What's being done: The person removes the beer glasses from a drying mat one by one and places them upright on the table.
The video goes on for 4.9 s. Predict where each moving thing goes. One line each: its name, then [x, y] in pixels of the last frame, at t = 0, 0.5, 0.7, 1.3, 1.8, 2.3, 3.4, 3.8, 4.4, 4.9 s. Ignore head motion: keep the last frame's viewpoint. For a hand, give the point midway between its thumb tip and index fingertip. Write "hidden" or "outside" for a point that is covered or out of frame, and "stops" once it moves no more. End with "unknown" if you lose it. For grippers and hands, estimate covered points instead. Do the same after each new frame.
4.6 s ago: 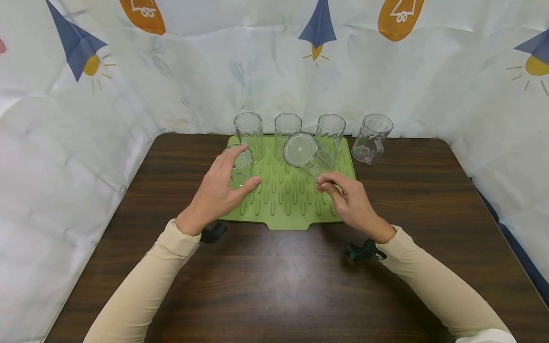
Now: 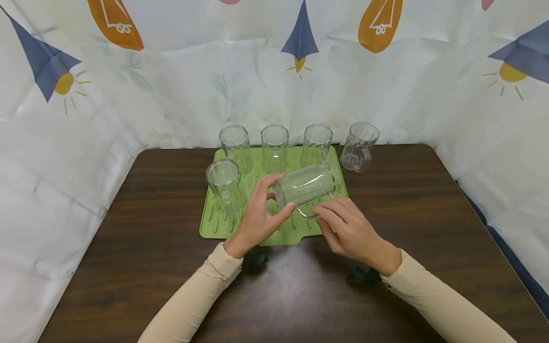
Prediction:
clear glass beer mug: [305, 185] [303, 183] [303, 182] [305, 181] [307, 179] [310, 177] [313, 177] [316, 178] [320, 177] [328, 173]
right hand: [305, 217] [329, 201] [335, 196] [333, 200] [329, 202] [332, 202] [336, 194] [338, 196] [345, 195] [353, 190]

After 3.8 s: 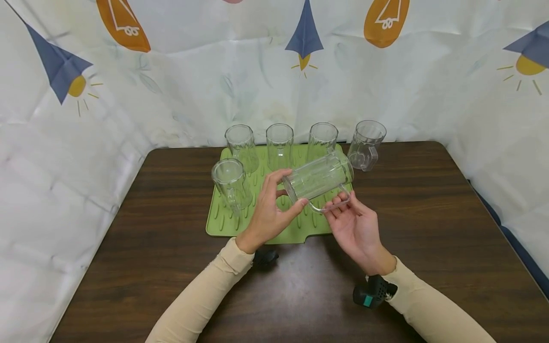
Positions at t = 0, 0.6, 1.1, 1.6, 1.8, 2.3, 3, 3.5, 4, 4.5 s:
clear glass beer mug: [319, 176] [323, 175] [331, 171] [340, 170] [342, 169] [354, 163] [377, 152] [396, 144] [415, 136] [426, 128]
left hand: [291, 186] [290, 185] [286, 183] [269, 179] [260, 176] [230, 172] [197, 176] [196, 185] [200, 199] [205, 206]
right hand: [342, 195] [348, 194] [356, 189] [365, 187] [369, 186] [380, 181] [404, 172] [423, 163] [438, 154] [444, 148]

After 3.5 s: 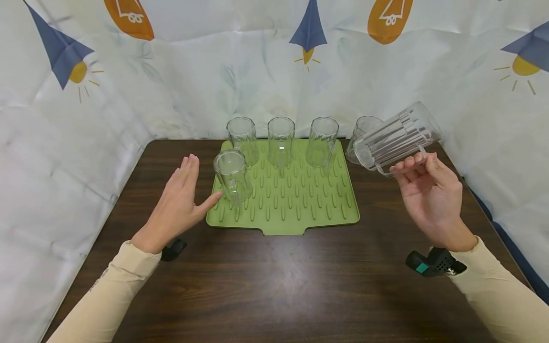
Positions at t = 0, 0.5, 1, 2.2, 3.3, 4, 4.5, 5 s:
clear glass beer mug: [397, 138] [415, 131] [427, 124] [444, 126] [412, 141] [402, 143] [399, 142] [396, 143]
left hand: [198, 176] [202, 190] [207, 198] unknown
right hand: [423, 158] [438, 149] [443, 143] [447, 139] [409, 149] [398, 152] [394, 153] [392, 154]

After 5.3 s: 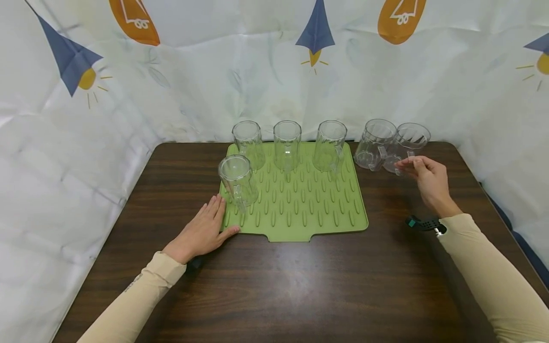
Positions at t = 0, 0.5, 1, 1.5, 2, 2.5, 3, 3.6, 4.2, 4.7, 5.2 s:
right hand: [402, 159] [412, 157] [429, 145] [414, 144] [385, 150] [359, 159] [333, 171] [299, 187] [273, 197] [258, 199] [247, 203]

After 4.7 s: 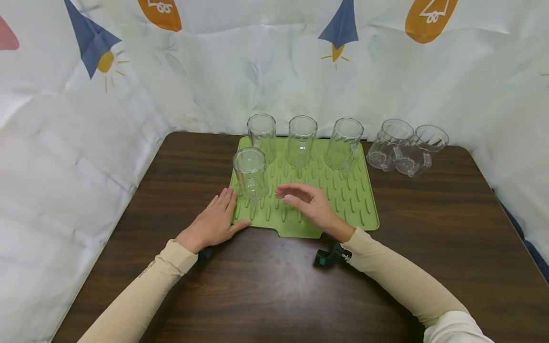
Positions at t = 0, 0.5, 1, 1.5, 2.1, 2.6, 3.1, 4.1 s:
right hand: [272, 194] [260, 197] [251, 201] [243, 202] [239, 201] [235, 200] [235, 199] [243, 202]

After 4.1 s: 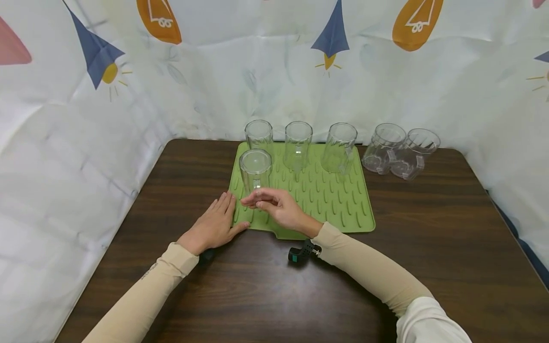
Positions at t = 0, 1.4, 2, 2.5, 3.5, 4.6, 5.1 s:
clear glass beer mug: [256, 173] [290, 176] [303, 177] [314, 177] [320, 178] stops
right hand: [241, 204] [279, 204] [296, 206] [309, 207] [328, 206] [324, 207] [322, 211]

